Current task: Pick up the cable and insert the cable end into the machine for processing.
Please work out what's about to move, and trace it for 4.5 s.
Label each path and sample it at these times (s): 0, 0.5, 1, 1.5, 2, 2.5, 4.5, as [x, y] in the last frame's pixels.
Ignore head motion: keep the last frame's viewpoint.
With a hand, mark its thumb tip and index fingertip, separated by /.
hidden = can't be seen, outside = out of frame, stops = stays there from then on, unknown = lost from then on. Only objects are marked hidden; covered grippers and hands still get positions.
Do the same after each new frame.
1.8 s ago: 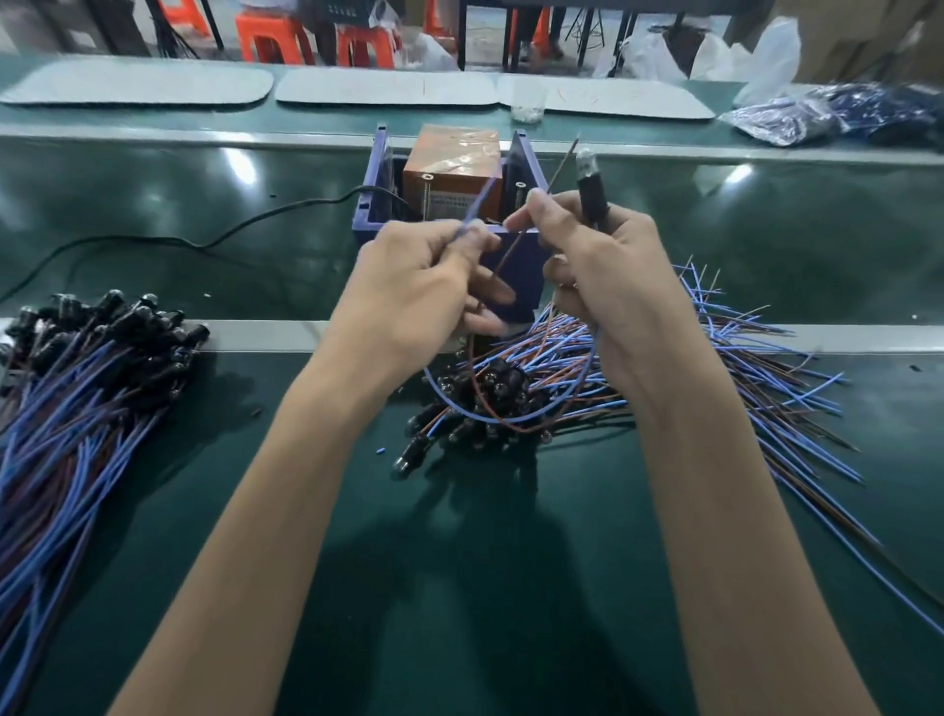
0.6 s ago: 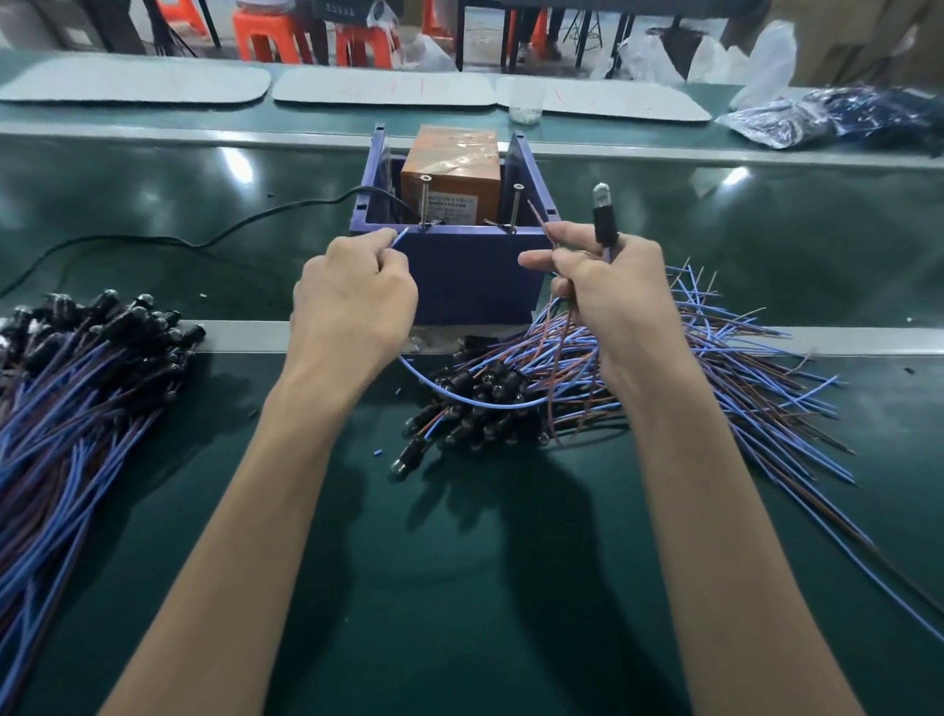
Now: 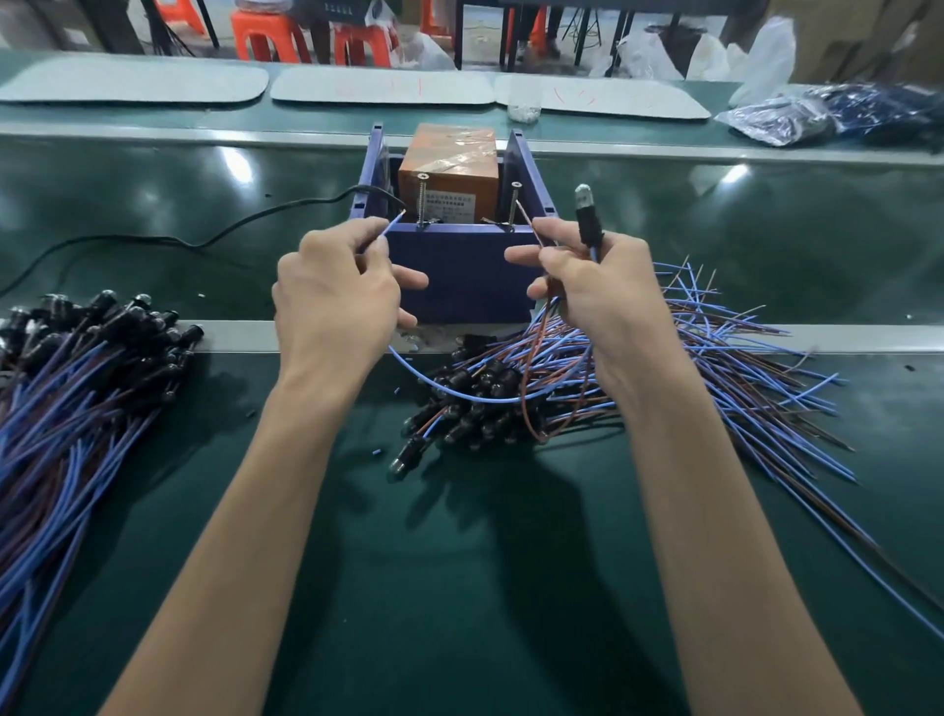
blue and brown cable with black bulb socket: [513, 400] [514, 404] [520, 413] [514, 401] [517, 405] [518, 411] [581, 256]
left hand: [372, 232]/[391, 212] [373, 226]/[386, 206] [398, 258]/[413, 223] [377, 258]/[413, 237] [386, 254]/[423, 239] [412, 245]/[430, 236] [258, 393]/[255, 353]
right hand: [550, 251]/[531, 224] [551, 250]/[528, 219] [555, 248]/[529, 219] [553, 252]/[525, 222] [552, 252]/[522, 225] [545, 253]/[523, 230] [577, 246]/[553, 241]

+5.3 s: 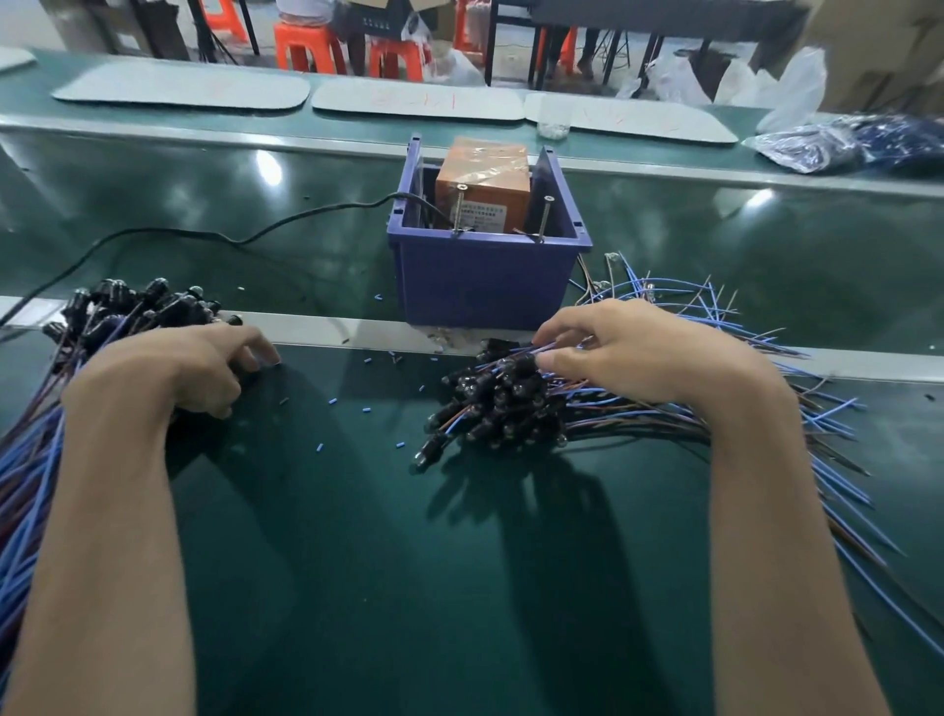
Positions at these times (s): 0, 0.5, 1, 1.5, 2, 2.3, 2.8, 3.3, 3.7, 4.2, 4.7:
blue and brown cable with black bulb socket: hidden [192, 411] [249, 390] [410, 327] [373, 378] [405, 378] [482, 212] [509, 335] [525, 389] [527, 393] [542, 394]
left hand: [216, 409]/[270, 367] [264, 394]/[312, 352] [358, 346]/[397, 316] [418, 340]/[443, 336] [495, 250]/[494, 223] [543, 206]/[533, 193] [358, 171]/[366, 187] [433, 171]/[415, 180] [541, 218]/[514, 260] [516, 226]/[491, 246] [451, 207]/[475, 167]
right hand: [529, 354]/[525, 350] [509, 340]/[501, 342] [502, 331]/[495, 336] [487, 313]/[476, 323] [451, 311]/[457, 295] [497, 255]/[481, 263] [616, 153]/[591, 181] [598, 184]/[586, 196] [577, 193]/[563, 208] [569, 198]/[573, 223] [600, 194]/[575, 208]

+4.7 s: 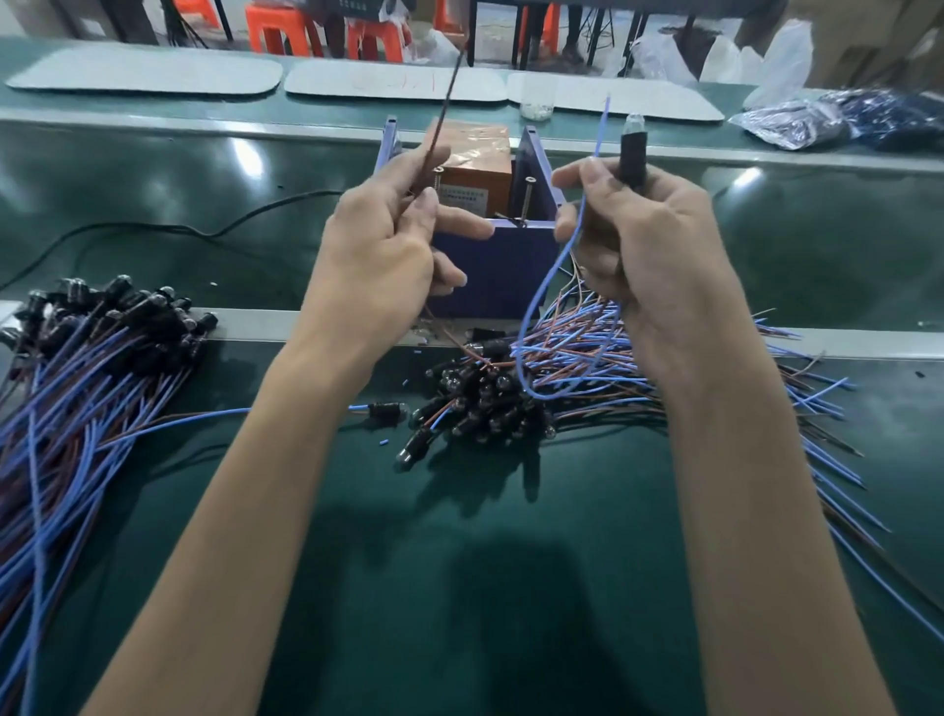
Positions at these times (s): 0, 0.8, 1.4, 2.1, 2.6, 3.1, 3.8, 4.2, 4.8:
blue and brown cable with black bulb socket: [527, 384] [522, 345] [523, 324] [520, 348] [526, 354] [526, 361] [516, 372] [527, 369] [541, 366]
left hand: [425, 188]/[449, 144] [382, 185]/[409, 169] [350, 162]/[383, 156] [364, 192]/[386, 168] [387, 201]/[411, 184] [391, 200]/[410, 185] [402, 220]/[416, 205] [396, 224]/[428, 215] [408, 231]/[448, 232]
right hand: [582, 170]/[555, 186] [602, 210]/[567, 179] [618, 202]/[584, 171] [582, 211]/[569, 182] [568, 220]/[544, 178] [561, 226]/[530, 182] [558, 239]/[543, 210] [564, 251]/[539, 215] [567, 252]/[539, 217]

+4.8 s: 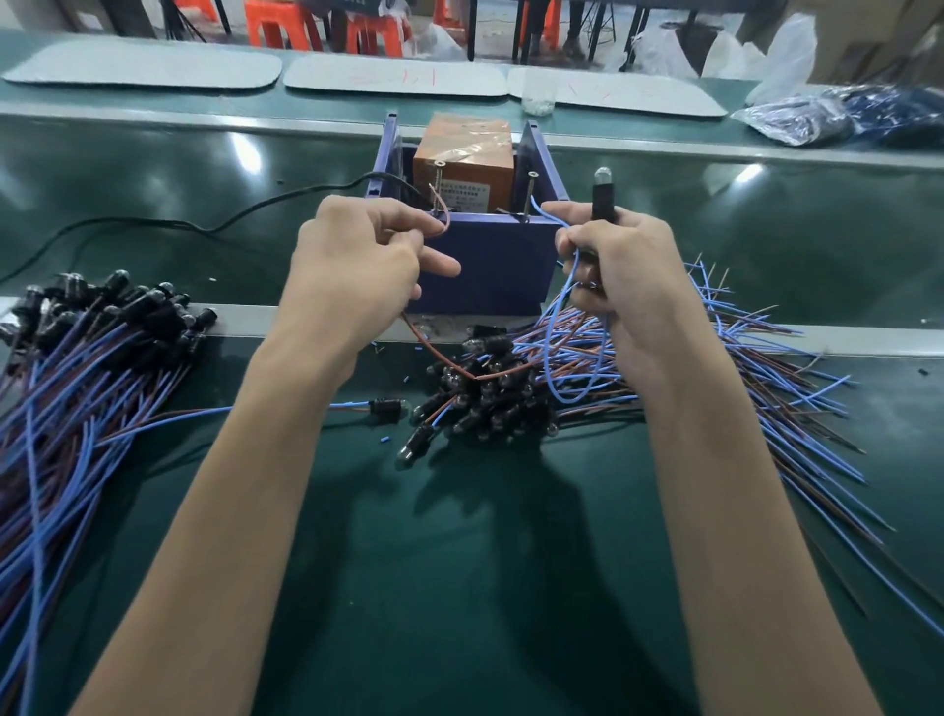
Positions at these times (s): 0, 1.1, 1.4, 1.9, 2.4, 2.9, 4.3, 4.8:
blue and brown cable with black bulb socket: [543, 362] [545, 361] [521, 408] [589, 297] [683, 141] [556, 337] hidden hidden
blue and brown cable with black bulb socket: [192, 413] [192, 413] [192, 413] [192, 413] [226, 378] [421, 230] [540, 352] [533, 366]
left hand: [407, 225]/[448, 226] [419, 234]/[456, 237] [446, 261]/[472, 266] [336, 449]/[340, 416] [354, 358]/[356, 349] [453, 244]/[463, 217] [491, 157]/[534, 157] [524, 205]/[565, 228]
right hand: [569, 247]/[541, 211] [565, 245]/[537, 222] [584, 204]/[561, 230] unknown

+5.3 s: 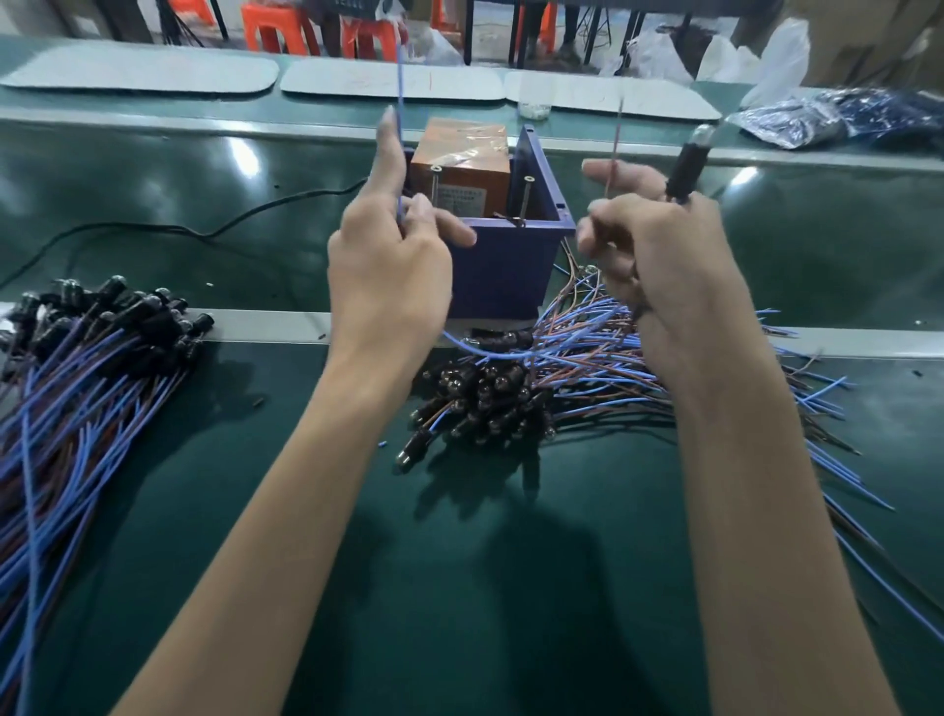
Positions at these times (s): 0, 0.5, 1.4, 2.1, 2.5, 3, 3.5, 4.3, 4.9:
blue and brown cable with black bulb socket: [509, 354] [507, 361] [507, 355] [509, 346] [508, 340] [512, 366] [513, 375] [515, 377] [509, 367]
left hand: [414, 192]/[390, 101] [391, 235]/[439, 234] [365, 234]/[387, 227] [356, 230]/[379, 222] [341, 224]/[363, 217] [372, 232]/[400, 230] [393, 234]/[420, 239] [401, 231]/[432, 233] [391, 248]/[398, 248]
right hand: [591, 210]/[576, 167] [584, 240]/[549, 218] [599, 254]/[564, 228] [601, 247]/[566, 224] [598, 248]/[565, 223] [582, 248]/[544, 226] [581, 242]/[537, 230] [581, 243]/[542, 232] [629, 202]/[579, 248]

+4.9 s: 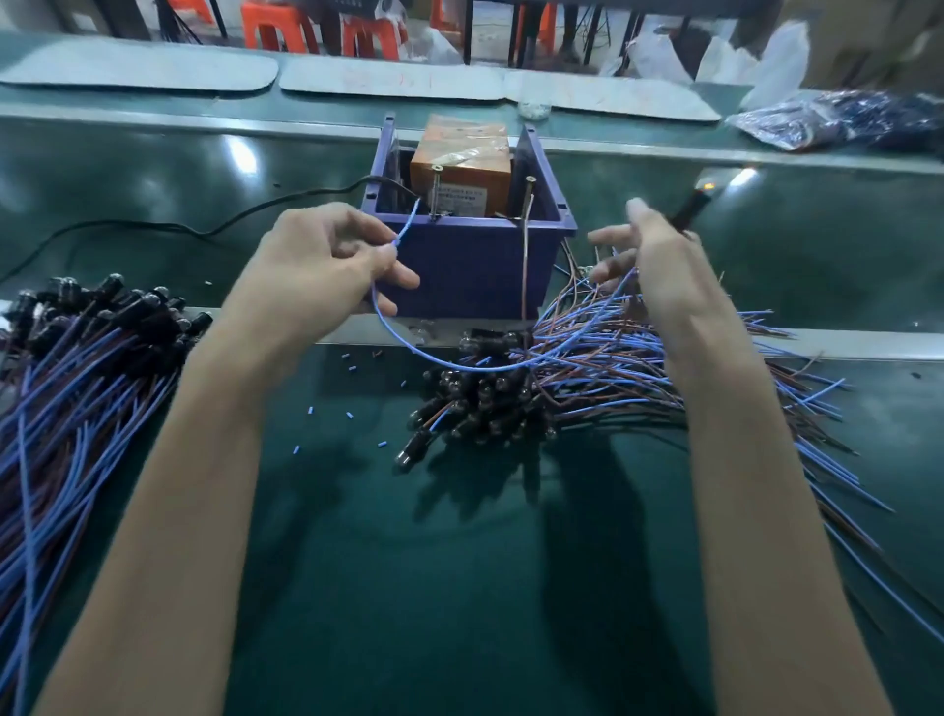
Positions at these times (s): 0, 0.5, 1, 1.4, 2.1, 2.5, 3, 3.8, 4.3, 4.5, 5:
blue and brown cable with black bulb socket: [509, 368] [658, 215] [685, 174] [570, 337] [565, 337] [565, 337] hidden hidden hidden hidden hidden
blue and brown cable with black bulb socket: hidden hidden hidden hidden [257, 321] [266, 301] [348, 377] [437, 207] [478, 333] [486, 368] [504, 379]
left hand: [390, 247]/[397, 247] [256, 364]/[240, 324] [249, 390]/[252, 351] [253, 337]/[230, 300] [282, 330]/[268, 325] [304, 309]/[288, 299] [549, 246]/[566, 218] [336, 120]/[319, 98] [417, 180]/[374, 108] [481, 221]/[459, 151] [469, 228]/[492, 277]
right hand: [630, 202]/[579, 248] outside/[880, 209] [658, 191]/[641, 162] [545, 361]/[518, 335] [534, 340]/[513, 329] [531, 337]/[514, 329] [445, 304]/[430, 270] [598, 102]/[524, 159] [570, 142]/[520, 191] [550, 180]/[507, 204] [610, 168]/[565, 188]

